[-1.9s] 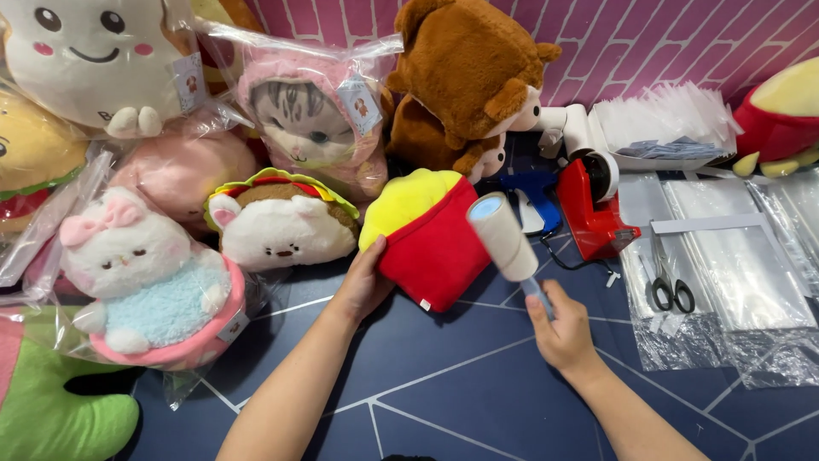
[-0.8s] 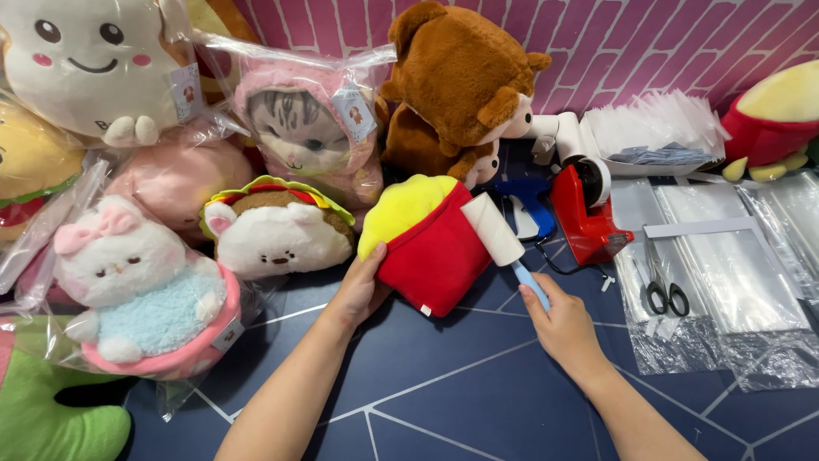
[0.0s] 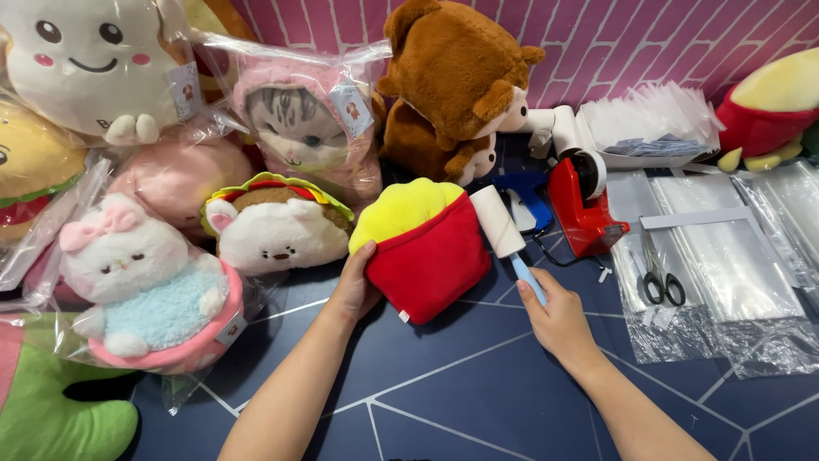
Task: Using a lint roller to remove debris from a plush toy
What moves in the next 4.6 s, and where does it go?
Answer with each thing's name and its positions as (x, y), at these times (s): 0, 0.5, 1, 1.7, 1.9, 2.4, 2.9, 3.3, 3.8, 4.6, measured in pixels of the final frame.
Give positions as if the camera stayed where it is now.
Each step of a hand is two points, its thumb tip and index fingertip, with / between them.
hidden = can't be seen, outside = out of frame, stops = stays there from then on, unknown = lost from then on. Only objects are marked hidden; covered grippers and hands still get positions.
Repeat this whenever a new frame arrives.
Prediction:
red and yellow french fries plush: (421, 248) (432, 243) (431, 240) (430, 241) (434, 245) (437, 244) (446, 250) (446, 251) (445, 254) (429, 251)
lint roller with light blue handle: (504, 233) (442, 292) (438, 291) (522, 222) (526, 221) (472, 257) (460, 277) (462, 264) (514, 218) (499, 245)
left hand: (379, 236)/(387, 227) (375, 247)/(400, 231) (382, 237)/(402, 222) (378, 238)/(396, 223) (422, 269)/(404, 228) (430, 270)/(415, 238) (435, 292)/(414, 241) (434, 293)/(412, 234) (425, 271)/(416, 238) (375, 227)/(400, 225)
right hand: (521, 282)/(517, 280) (481, 335)/(477, 314) (476, 330)/(475, 310) (537, 274)/(539, 260) (542, 273)/(547, 260) (507, 300)/(502, 279) (501, 318)/(494, 296) (497, 316)/(495, 292) (534, 271)/(536, 243) (526, 289)/(522, 294)

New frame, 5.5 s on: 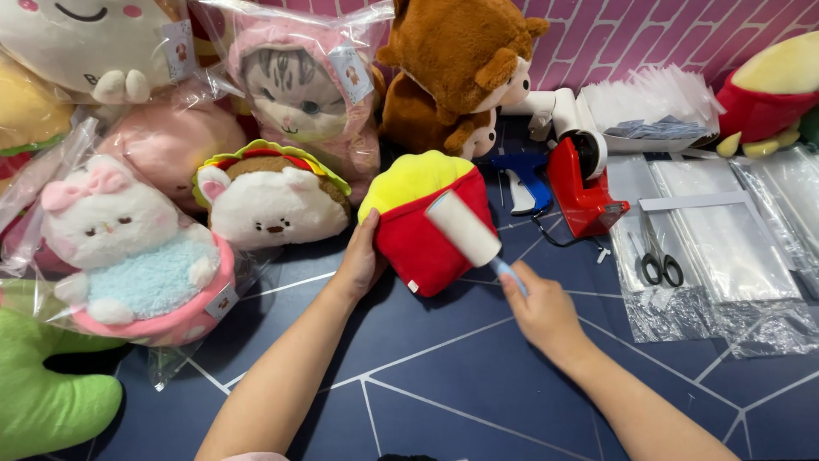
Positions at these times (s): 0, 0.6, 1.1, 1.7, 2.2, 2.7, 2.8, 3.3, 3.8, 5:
red and yellow french fries plush: (427, 222) (433, 206) (434, 204) (434, 215) stops
lint roller with light blue handle: (473, 238) (435, 274) (454, 248) (549, 186) (561, 189) (520, 197) (545, 187) (570, 183) (494, 214) (486, 226)
left hand: (381, 200)/(398, 196) (382, 198)/(396, 192) (379, 201)/(390, 188) (381, 202)/(391, 195) (381, 201)/(391, 193) (384, 203)/(393, 193) (384, 204)/(393, 193) (412, 222)/(395, 195) stops
right hand: (503, 279)/(510, 288) (473, 302)/(488, 308) (493, 278)/(501, 283) (572, 230)/(568, 243) (564, 241)/(557, 250) (547, 243)/(544, 253) (567, 235)/(558, 246) (575, 236)/(570, 240) (523, 254)/(522, 251) (517, 260)/(513, 260)

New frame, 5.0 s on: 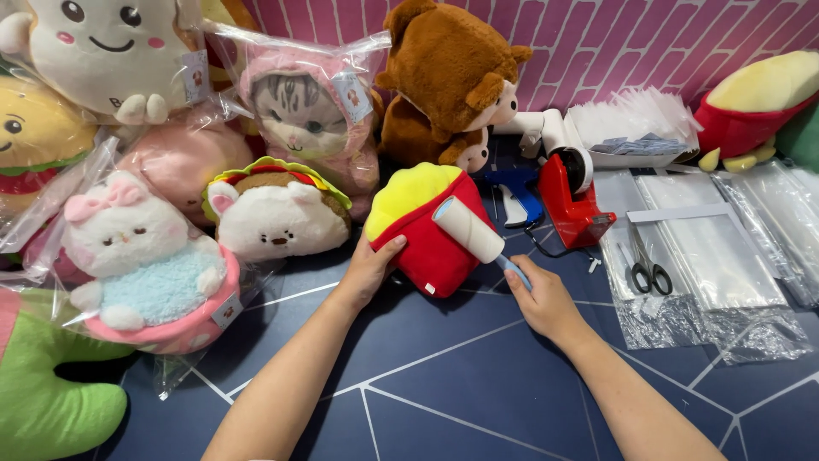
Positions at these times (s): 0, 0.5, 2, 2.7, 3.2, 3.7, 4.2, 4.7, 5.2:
lint roller with light blue handle: (479, 239) (483, 233) (475, 244) (513, 222) (460, 275) (480, 248) (487, 241) (482, 243) (435, 291)
left hand: (409, 233)/(389, 205) (412, 238)/(391, 207) (409, 232)/(392, 208) (416, 237)/(400, 210) (414, 236)/(400, 208) (409, 234)/(397, 207) (409, 239)/(399, 207) (407, 240)/(400, 211) (399, 224)/(407, 220)
right hand: (508, 271)/(505, 272) (504, 274)/(505, 270) (498, 280)/(503, 291) (533, 257)/(532, 268) (490, 298)/(487, 294) (500, 284)/(502, 283) (507, 279)/(505, 273) (500, 280)/(503, 283) (468, 320)/(473, 323)

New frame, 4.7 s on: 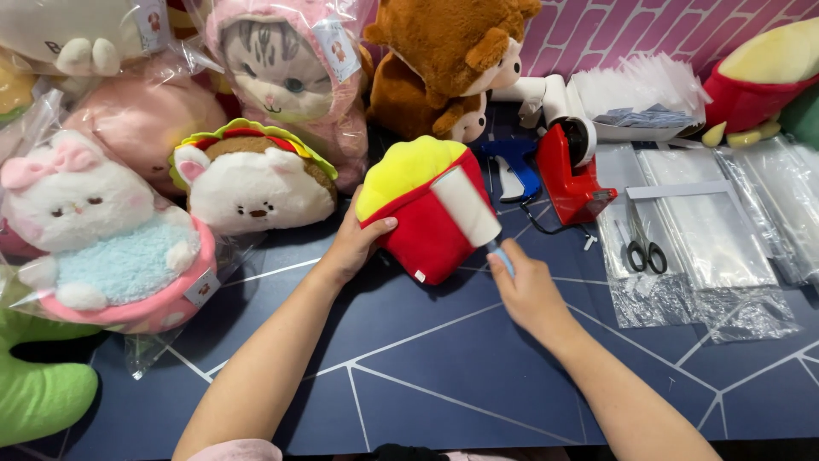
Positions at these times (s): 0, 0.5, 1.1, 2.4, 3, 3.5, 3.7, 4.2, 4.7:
red and yellow french fries plush: (424, 207) (431, 205) (428, 208) (433, 211) (439, 219) (427, 218) (424, 217) (434, 221) (433, 205)
lint roller with light blue handle: (475, 219) (425, 268) (464, 231) (475, 215) (502, 198) (490, 209) (491, 210) (505, 202) (462, 270)
left hand: (397, 215)/(389, 183) (387, 198)/(396, 193) (389, 200)/(394, 187) (386, 202)/(392, 181) (391, 204)/(398, 188) (393, 203)/(371, 163) (390, 202)/(385, 170) (398, 214)/(390, 181) (396, 220)/(386, 188)
right hand: (493, 258)/(495, 261) (458, 299)/(463, 302) (487, 266)/(490, 265) (499, 254)/(498, 251) (521, 234)/(529, 259) (513, 244)/(524, 266) (509, 249)/(521, 271) (525, 238)/(538, 262) (496, 287)/(514, 298)

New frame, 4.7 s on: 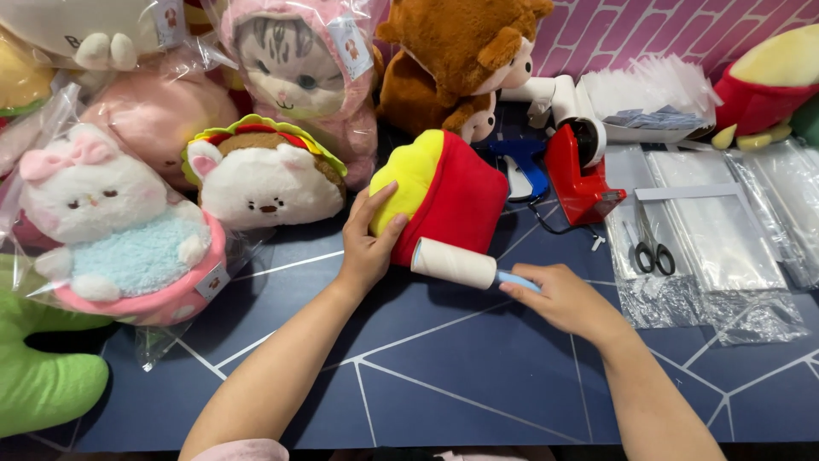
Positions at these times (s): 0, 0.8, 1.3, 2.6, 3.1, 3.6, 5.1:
red and yellow french fries plush: (440, 201) (445, 233) (440, 226) (442, 228) (443, 229) (439, 228) (433, 214)
lint roller with light blue handle: (468, 266) (510, 203) (491, 196) (514, 196) (511, 200) (479, 216) (474, 221)
right hand: (502, 283)/(520, 295) (526, 240)/(535, 260) (514, 244)/(513, 221) (545, 233)/(537, 216) (538, 241)/(530, 223) (515, 263)/(504, 243) (514, 261)/(504, 242)

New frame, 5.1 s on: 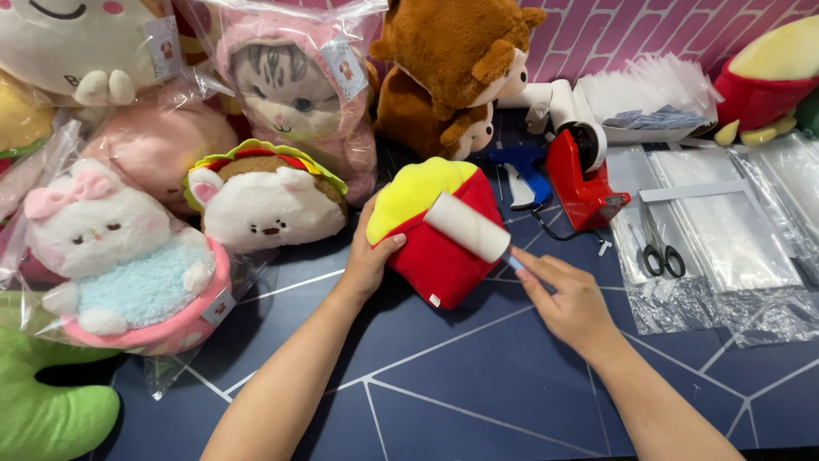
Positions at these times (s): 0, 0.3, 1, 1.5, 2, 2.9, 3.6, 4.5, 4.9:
red and yellow french fries plush: (436, 230) (434, 232) (436, 226) (433, 225) (433, 222) (432, 216) stops
lint roller with light blue handle: (479, 236) (482, 230) (514, 202) (501, 210) (502, 207) (469, 231) (494, 210) stops
left hand: (406, 236)/(388, 188) (406, 237)/(384, 188) (405, 238)/(380, 186) (397, 232)/(376, 187) (368, 214)/(378, 184) stops
right hand: (521, 275)/(510, 256) (516, 275)/(506, 254) (541, 250)/(534, 228) (528, 253)/(523, 232) (530, 252)/(524, 229) (506, 275)/(499, 253) (523, 257)/(515, 233) stops

